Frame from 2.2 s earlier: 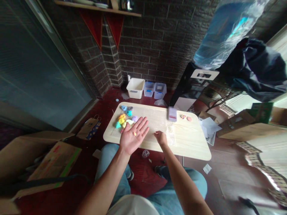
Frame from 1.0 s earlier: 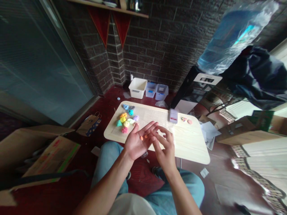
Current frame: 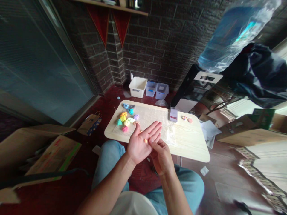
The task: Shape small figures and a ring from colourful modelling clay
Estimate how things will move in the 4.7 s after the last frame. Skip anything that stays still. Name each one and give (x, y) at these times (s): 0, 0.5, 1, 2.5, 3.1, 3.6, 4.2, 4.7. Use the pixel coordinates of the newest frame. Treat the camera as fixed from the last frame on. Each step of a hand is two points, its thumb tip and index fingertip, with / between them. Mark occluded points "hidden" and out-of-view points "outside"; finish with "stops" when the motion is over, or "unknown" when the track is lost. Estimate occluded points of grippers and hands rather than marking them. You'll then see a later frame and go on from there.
small orange clay piece: hidden hidden (150, 139) (146, 133) (147, 135) (148, 138) (150, 141) (152, 141)
right hand: (151, 138)/(149, 136) (157, 138)/(151, 137) (159, 140)/(161, 133) (146, 157)/(143, 142) (147, 154)/(143, 141) (155, 141)/(153, 141) (163, 138)/(169, 131) (154, 141)/(159, 130)

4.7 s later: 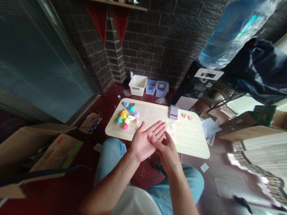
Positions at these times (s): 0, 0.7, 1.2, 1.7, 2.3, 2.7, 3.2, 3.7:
small orange clay piece: (149, 137) (149, 138) (149, 138) (150, 140) (152, 142) (152, 143) (149, 140) hidden
right hand: (154, 137)/(159, 127) (157, 134)/(154, 131) (160, 133)/(155, 132) (156, 137)/(154, 133) (156, 138)/(154, 134) (156, 138)/(154, 134) (161, 137)/(155, 135) (152, 141)/(151, 133)

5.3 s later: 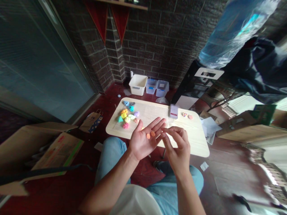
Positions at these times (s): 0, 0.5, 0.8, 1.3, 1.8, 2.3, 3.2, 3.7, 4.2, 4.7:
small orange clay piece: (148, 136) (153, 130) (157, 122) (157, 118) (160, 124) (152, 138) (148, 139) hidden hidden hidden
small orange clay piece: (153, 134) (157, 128) (160, 120) (160, 117) (163, 123) (157, 137) (169, 124) hidden hidden hidden
salmon-pink clay disc: (190, 116) (190, 116) (190, 116) (191, 114) (170, 111) (164, 123) (160, 123) (161, 126) stops
left hand: (144, 120)/(160, 118) (150, 116)/(164, 114) (151, 110)/(167, 108) (155, 108)/(166, 107) (162, 112)/(172, 112) (160, 123)/(167, 122) (156, 125)/(162, 123) (157, 128)/(161, 126) (158, 128)/(162, 128) (158, 128)/(163, 128)
right hand: (164, 134)/(161, 130) (193, 115)/(195, 114) (191, 115)/(193, 115) (191, 111)/(193, 111) (172, 109)/(172, 109) (170, 124)/(170, 118) (169, 123)/(167, 122) (163, 118)/(163, 121) (163, 119)/(161, 124) (164, 120)/(164, 126)

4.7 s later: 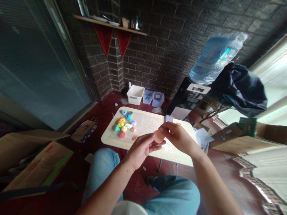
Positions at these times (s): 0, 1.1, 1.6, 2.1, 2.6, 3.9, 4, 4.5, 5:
small orange clay piece: hidden hidden (144, 144) (144, 144) (165, 131) stops
small orange clay piece: hidden (159, 128) (152, 123) (152, 124) (155, 126) (158, 126) stops
salmon-pink clay disc: (159, 136) (157, 135) (154, 130) (154, 130) (156, 132) (159, 133) stops
left hand: (156, 136)/(160, 136) (154, 134)/(158, 131) (150, 130)/(155, 125) (151, 130)/(157, 128) (152, 131)/(156, 129) (155, 134)/(159, 130) stops
right hand: (160, 129)/(161, 135) (161, 127)/(160, 126) (151, 146)/(146, 142) (147, 146)/(142, 142) (166, 130)/(166, 132) (165, 129)/(164, 132) stops

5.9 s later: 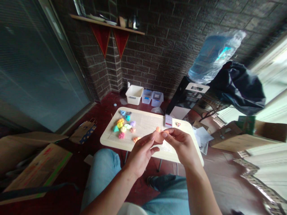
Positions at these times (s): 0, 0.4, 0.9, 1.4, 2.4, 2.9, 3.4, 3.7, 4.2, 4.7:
small orange clay piece: (164, 132) (164, 132) (163, 132) (162, 130) (153, 135) stops
small orange clay piece: (158, 129) (157, 129) (157, 128) (157, 128) (150, 134) stops
salmon-pink clay disc: (159, 137) (159, 136) (159, 136) (158, 135) (151, 137) stops
grey clay lump: (128, 113) (128, 113) (128, 113) (128, 113) (128, 113) (128, 113) (128, 113) (131, 110) (132, 115) (143, 135)
left hand: (155, 137)/(158, 132) (155, 137)/(157, 134) (156, 137)/(158, 135) (154, 133)/(155, 133) (131, 126)/(131, 127) (127, 109)/(126, 108) (133, 111)/(132, 109) (134, 108)/(133, 107) (134, 109)/(135, 110) (149, 139)/(147, 131)
right hand: (163, 133)/(162, 135) (167, 131)/(166, 134) (164, 131)/(163, 134) (163, 131)/(161, 133) (151, 138)/(152, 138) (151, 138)/(152, 139) (154, 138)/(154, 140) (157, 137)/(158, 142) (155, 134)/(154, 138) (152, 136)/(150, 137)

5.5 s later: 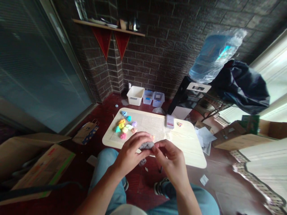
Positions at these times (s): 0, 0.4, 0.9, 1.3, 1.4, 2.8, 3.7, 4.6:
grey clay lump: (147, 145) (148, 145) (151, 145) (149, 144) (149, 144) (143, 122) stops
tiny grey clay piece: hidden hidden hidden (158, 145) (159, 145) (171, 132) (165, 136) hidden
left hand: (151, 149)/(153, 142) (152, 149)/(154, 140) (154, 150)/(156, 140) (157, 149)/(155, 140) (157, 149)/(155, 140) (147, 122)/(146, 120) (160, 136)/(161, 139) (146, 145)/(147, 147)
right hand: (154, 147)/(153, 151) (155, 145)/(153, 148) (158, 146)/(156, 149) (161, 147)/(159, 150) (162, 147)/(160, 150) (172, 132)/(171, 134) (167, 136)/(166, 136) (175, 138)/(175, 141)

